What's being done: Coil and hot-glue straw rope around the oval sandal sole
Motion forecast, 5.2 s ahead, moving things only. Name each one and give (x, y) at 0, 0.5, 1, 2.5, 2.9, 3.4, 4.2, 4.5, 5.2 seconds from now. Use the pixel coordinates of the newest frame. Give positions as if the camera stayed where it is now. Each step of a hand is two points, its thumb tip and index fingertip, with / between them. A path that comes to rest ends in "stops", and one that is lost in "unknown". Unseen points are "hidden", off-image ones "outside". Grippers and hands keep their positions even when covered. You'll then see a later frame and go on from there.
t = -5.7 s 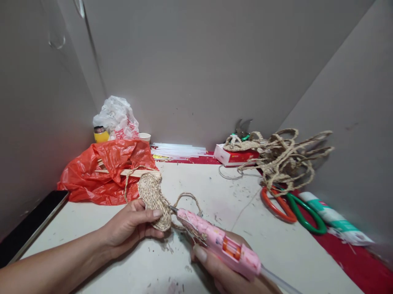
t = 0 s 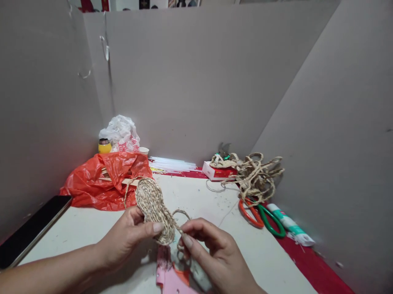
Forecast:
oval coiled straw sole with rope tail: (154, 211) (158, 213) (160, 217) (161, 218) (159, 213) (158, 213) (158, 206) (173, 195) (206, 172)
left hand: (164, 227)/(170, 225) (167, 231)/(172, 231) (169, 233)/(170, 239) (169, 229)/(172, 235) (167, 225)/(171, 228) (168, 224)/(167, 231) (173, 217)/(172, 219) (191, 204)/(189, 205) (236, 184)/(228, 178)
right hand: (183, 236)/(179, 238) (189, 245)/(181, 240) (186, 256)/(179, 246) (185, 257)/(177, 242) (187, 246)/(179, 235) (180, 247)/(179, 253) (181, 233)/(180, 244) (202, 223)/(198, 226) (252, 207)/(242, 200)

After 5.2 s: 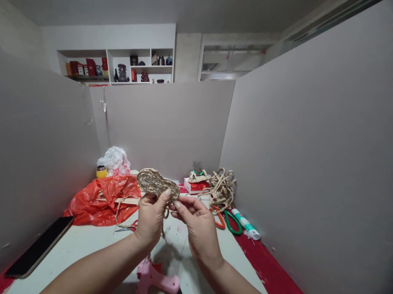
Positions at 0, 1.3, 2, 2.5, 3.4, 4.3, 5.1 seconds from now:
oval coiled straw sole with rope tail: (158, 185) (154, 195) (149, 209) (150, 206) (173, 209) (184, 228) (172, 206)
left hand: (170, 190)/(169, 188) (162, 216)/(165, 187) (158, 230)/(160, 197) (163, 223)/(162, 190) (171, 219)/(173, 206) (179, 224)/(180, 226) (164, 203)/(164, 203)
right hand: (176, 201)/(178, 199) (174, 213)/(172, 208) (167, 226)/(160, 224) (168, 222)/(164, 221) (171, 219)/(184, 186) (203, 204)/(186, 196) (178, 209)/(177, 214)

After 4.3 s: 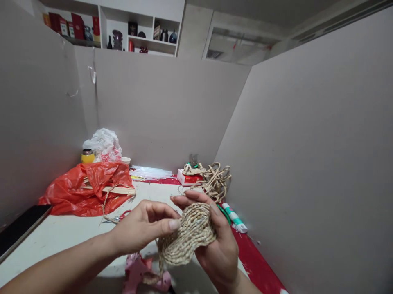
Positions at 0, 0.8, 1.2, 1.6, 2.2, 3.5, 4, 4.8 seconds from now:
oval coiled straw sole with rope tail: (187, 233) (173, 205) (174, 210) (175, 207) (172, 207) (173, 217) (171, 213) (179, 204)
left hand: (182, 228)/(181, 229) (165, 202)/(163, 201) (168, 208)/(164, 206) (163, 207)/(164, 201) (169, 209)/(168, 211) (170, 220)/(168, 223) (170, 213)/(168, 219) (167, 207)/(169, 196)
right hand: (211, 205)/(191, 194) (178, 207)/(177, 213) (179, 209)/(175, 207) (181, 209)/(177, 201) (177, 211)/(173, 203) (176, 221)/(172, 219) (175, 213)/(181, 233) (178, 207)/(171, 207)

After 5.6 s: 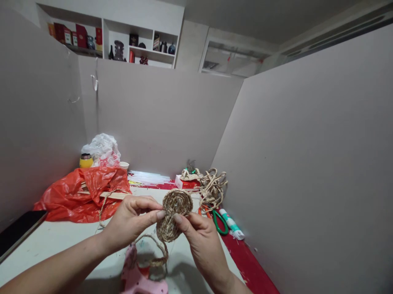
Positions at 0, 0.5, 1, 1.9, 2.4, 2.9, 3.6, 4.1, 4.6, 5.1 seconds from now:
oval coiled straw sole with rope tail: (174, 214) (173, 214) (171, 215) (169, 201) (150, 209) (162, 239) (164, 203) (166, 208) (161, 230) (154, 235)
left hand: (166, 215)/(167, 219) (167, 216)/(168, 221) (166, 215)/(166, 220) (169, 214)/(171, 199) (143, 200)/(165, 211) (156, 224)/(179, 246) (165, 213)/(169, 208) (162, 210)/(162, 194) (153, 194)/(153, 182) (159, 202)/(158, 189)
right hand: (174, 216)/(174, 232) (173, 216)/(176, 236) (172, 215)/(171, 231) (171, 218)/(166, 212) (183, 210)/(173, 207) (177, 219)/(167, 223) (181, 204)/(174, 198) (179, 204)/(174, 216) (176, 211)/(170, 226) (167, 219)/(163, 225)

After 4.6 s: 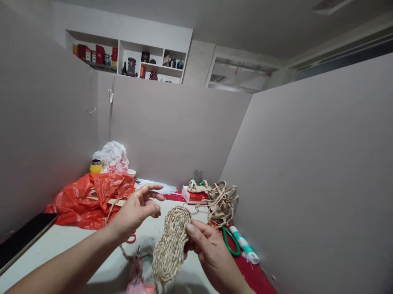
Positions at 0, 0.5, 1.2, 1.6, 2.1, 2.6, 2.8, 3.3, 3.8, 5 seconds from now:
oval coiled straw sole with rope tail: (172, 243) (165, 248) (167, 256) (168, 249) (171, 258) (172, 256) (168, 246) (176, 236) (191, 223) (185, 230)
left hand: (164, 205)/(164, 192) (170, 213)/(168, 200) (178, 225)/(175, 206) (176, 225)/(170, 215) (176, 233)/(177, 232) (176, 231)/(176, 232) (172, 218)/(170, 219) (166, 202)/(168, 207) (172, 207)/(175, 225) (178, 225)/(195, 235)
right hand: (187, 224)/(181, 240) (178, 232)/(173, 238) (183, 224)/(176, 229) (185, 224)/(178, 229) (184, 234)/(179, 231) (183, 231)/(177, 226) (192, 225)/(184, 211) (190, 221)/(182, 228) (205, 212)/(199, 215) (197, 212)/(190, 219)

